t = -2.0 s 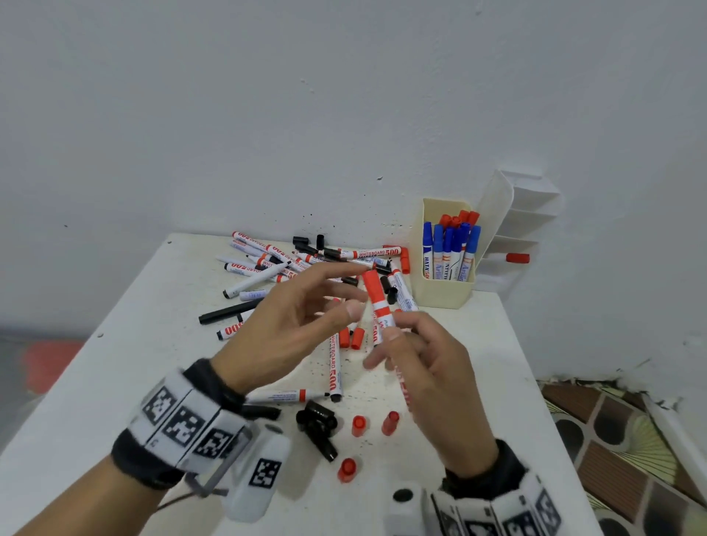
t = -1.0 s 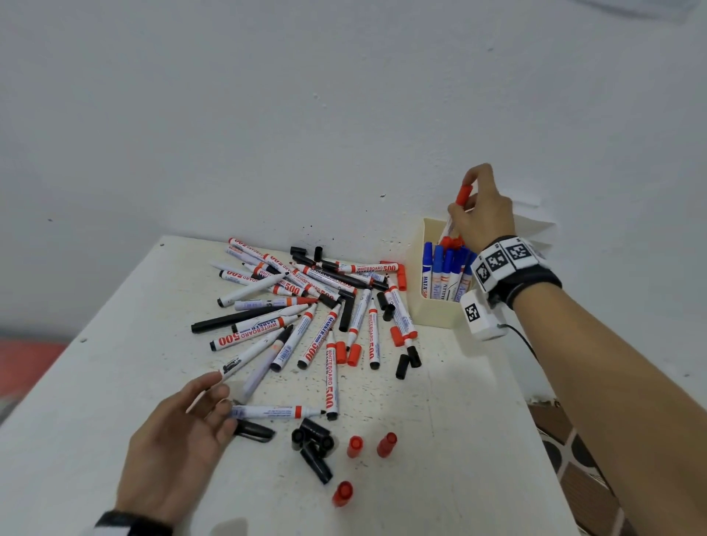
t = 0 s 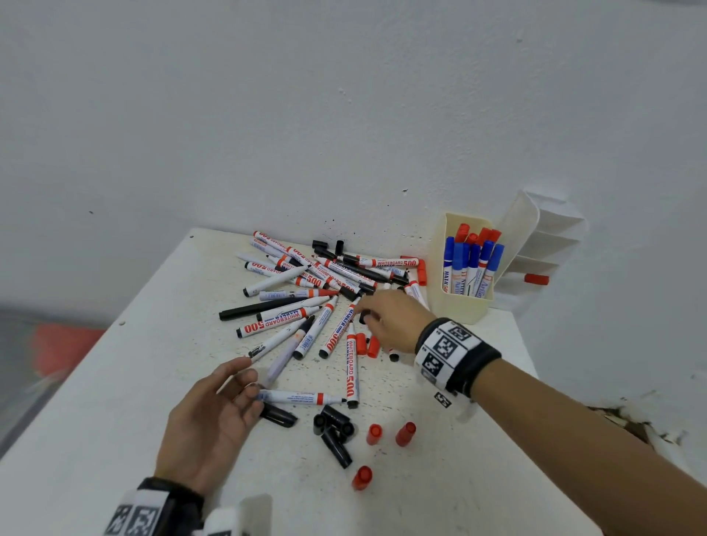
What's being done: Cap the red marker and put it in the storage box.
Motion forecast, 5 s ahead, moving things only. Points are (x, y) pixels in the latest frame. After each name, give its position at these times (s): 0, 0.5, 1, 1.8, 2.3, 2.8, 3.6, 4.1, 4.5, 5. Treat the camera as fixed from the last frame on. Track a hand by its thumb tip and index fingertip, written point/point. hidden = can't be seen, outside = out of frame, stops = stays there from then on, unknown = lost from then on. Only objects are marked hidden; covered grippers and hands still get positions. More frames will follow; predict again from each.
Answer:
black whiteboard marker: hidden hidden hidden (320, 264) (366, 260) (430, 312) (491, 384) (470, 369) (453, 375) (434, 368)
small black marker cap: (422, 359) (422, 359) (422, 359) (422, 359) (422, 359) (422, 359) (425, 356) (433, 313) (418, 318) (418, 328)
left hand: (224, 380)/(249, 363) (226, 378)/(252, 361) (225, 378)/(254, 361) (223, 380)/(253, 362) (247, 363)/(269, 354) (321, 328)/(321, 327) (433, 374)/(428, 343) (419, 315)/(446, 305) (404, 305)/(424, 306) (412, 318)/(426, 310)
right hand: (365, 311)/(353, 308) (301, 327)/(283, 312) (320, 294)/(309, 277) (330, 278)/(331, 272) (360, 267)/(356, 264) (430, 319)/(425, 335) (490, 378)/(471, 375) (474, 386)/(460, 380) (454, 392)/(440, 377) (433, 380)/(415, 368)

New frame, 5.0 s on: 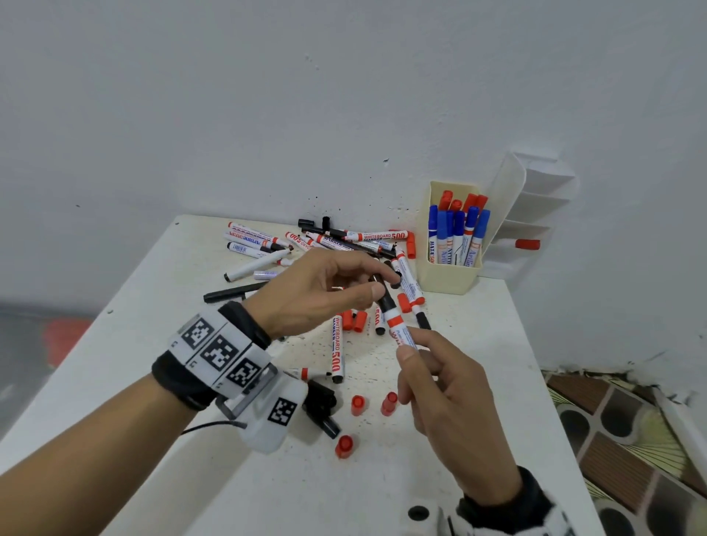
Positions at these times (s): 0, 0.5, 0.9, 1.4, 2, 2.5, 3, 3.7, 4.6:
black whiteboard marker: (403, 336) (407, 366) (409, 373) (397, 376) (358, 378) (351, 366) (397, 330) (462, 186) (433, 205)
small black marker cap: (384, 297) (299, 340) (278, 397) (280, 402) (282, 407) stops
black marker cap: (305, 398) (305, 398) (305, 398) (308, 394) (330, 314) (338, 329) (397, 272) (472, 166) (433, 191)
left hand: (380, 287)/(396, 279) (309, 345)/(313, 336) (293, 405)/(290, 397) (315, 394)/(318, 383) (321, 301)/(325, 295) (330, 313)/(332, 321) (257, 285)/(275, 280) (177, 331)/(191, 325) (175, 330)/(199, 324)
right hand: (402, 348)/(385, 337) (402, 363)/(386, 359) (404, 374)/(390, 371) (390, 383)/(377, 370) (354, 393)/(338, 375) (345, 375)/(324, 366) (387, 307)/(386, 264) (464, 169)/(475, 155) (402, 262)/(406, 264)

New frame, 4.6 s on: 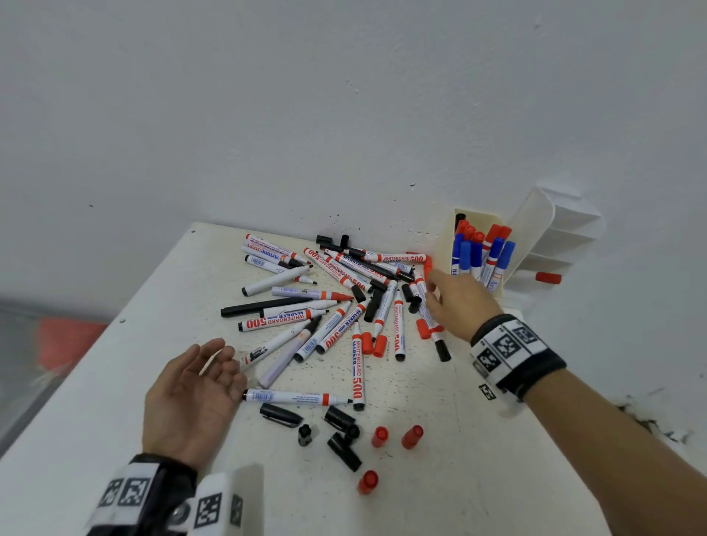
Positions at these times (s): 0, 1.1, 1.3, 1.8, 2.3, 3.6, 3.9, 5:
red whiteboard marker: (428, 305) (475, 383) (473, 402) (434, 418) (403, 406) (488, 236) (486, 247) hidden
red marker cap: (380, 437) (380, 433) (380, 433) (388, 348) (387, 359) (492, 221) hidden hidden
red whiteboard marker: (397, 257) (397, 257) (397, 257) (397, 257) (397, 257) (397, 257) (397, 257) (384, 250)
left hand: (202, 350)/(223, 342) (400, 434)/(398, 408) (395, 431)/(396, 413) (387, 339)/(379, 320) (379, 347)/(372, 349) (207, 349)/(230, 337) stops
right hand: (426, 288)/(429, 290) (472, 401)/(452, 401) (466, 409)/(446, 406) (436, 441)/(412, 414) (399, 417)/(378, 414) (486, 222)/(492, 216) (492, 215)/(491, 213) (392, 269)/(399, 262)

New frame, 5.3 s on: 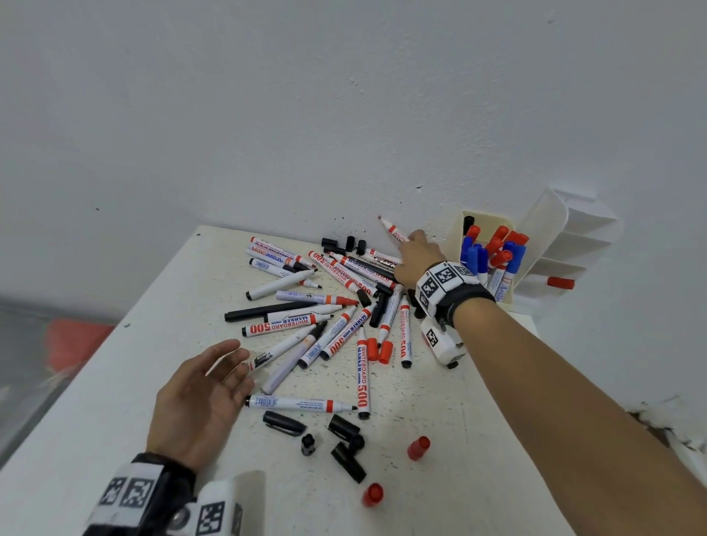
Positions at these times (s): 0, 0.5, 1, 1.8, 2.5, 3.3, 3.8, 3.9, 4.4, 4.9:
red whiteboard marker: (402, 238) (422, 297) (445, 359) (391, 397) (383, 380) (519, 193) (528, 190) (522, 190) (486, 242) hidden
red marker cap: (372, 349) (372, 349) (375, 348) (364, 338) (370, 345) (549, 168) (557, 167) (551, 165) hidden hidden
left hand: (215, 356)/(240, 344) (355, 347)/(357, 343) (384, 352)/(383, 338) (357, 319)/(367, 313) (369, 322)/(361, 334) (248, 360)/(264, 350) (221, 371)/(243, 350) stops
right hand: (402, 271)/(404, 249) (421, 306)/(403, 287) (448, 375)/(435, 358) (392, 415)/(388, 387) (382, 388)/(374, 379) (527, 185)/(559, 155) (533, 181)/(569, 155) (528, 182)/(563, 153) (490, 230)/(486, 227) (348, 278)/(335, 276)

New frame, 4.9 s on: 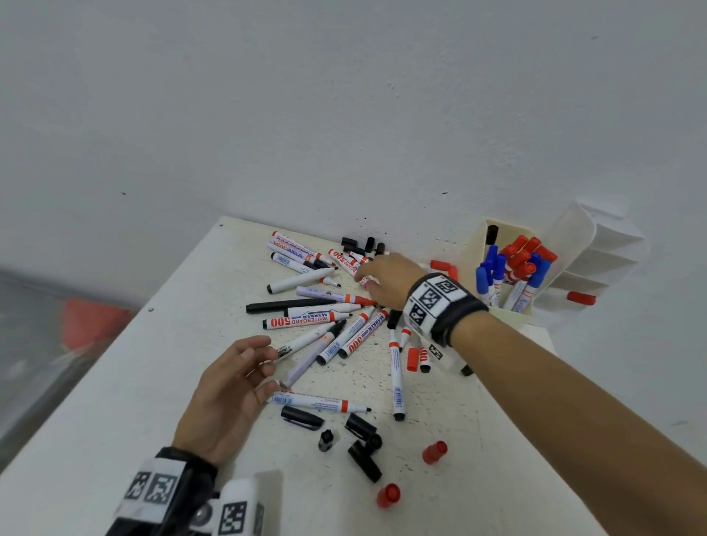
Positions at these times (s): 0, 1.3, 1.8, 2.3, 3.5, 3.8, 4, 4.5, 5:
red whiteboard marker: (353, 269) (520, 373) (489, 410) (437, 407) (572, 240) (545, 212) (515, 239) hidden hidden
red marker cap: (412, 359) (417, 361) (434, 317) (427, 332) (616, 206) (579, 192) (528, 223) hidden hidden
left hand: (252, 360)/(271, 343) (424, 358)/(417, 336) (432, 329)/(440, 314) (423, 330)/(419, 311) (314, 372)/(315, 362) (281, 353)/(293, 357) (274, 352)/(286, 350) stops
right hand: (369, 279)/(355, 276) (520, 329)/(496, 329) (483, 380)/(466, 370) (433, 402)/(425, 357) (579, 223)/(623, 183) (559, 197)/(578, 176) (520, 224)/(523, 210) (493, 230)/(490, 224) (402, 285)/(399, 280)

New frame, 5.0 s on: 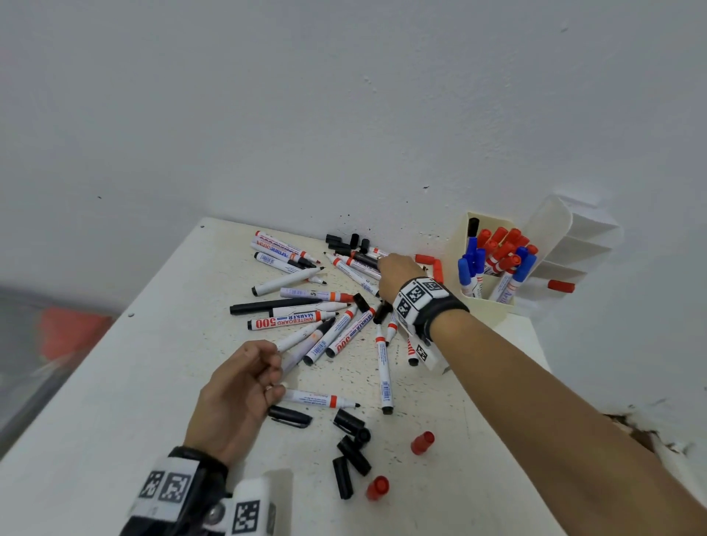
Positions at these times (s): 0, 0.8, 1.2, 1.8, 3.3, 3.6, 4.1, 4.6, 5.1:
red whiteboard marker: (366, 269) (372, 261) (453, 260) (509, 397) (425, 389) (423, 380) (398, 382) (446, 366) (552, 191)
red marker cap: (433, 333) (433, 333) (433, 333) (435, 335) (397, 315) (404, 330) (380, 337) (440, 300) (585, 166)
left hand: (258, 356)/(275, 350) (259, 357)/(274, 351) (286, 364)/(294, 358) (438, 351)/(431, 342) (406, 318)/(404, 303) (409, 325)/(409, 325) (381, 323)/(380, 325) (326, 328)/(332, 321) (276, 360)/(291, 349)
right hand: (387, 280)/(384, 275) (386, 274)/(388, 266) (443, 265)/(438, 276) (491, 399)/(483, 413) (414, 395)/(407, 365) (413, 383)/(395, 380) (388, 374)/(372, 369) (443, 320)/(425, 335) (566, 172)/(581, 163)

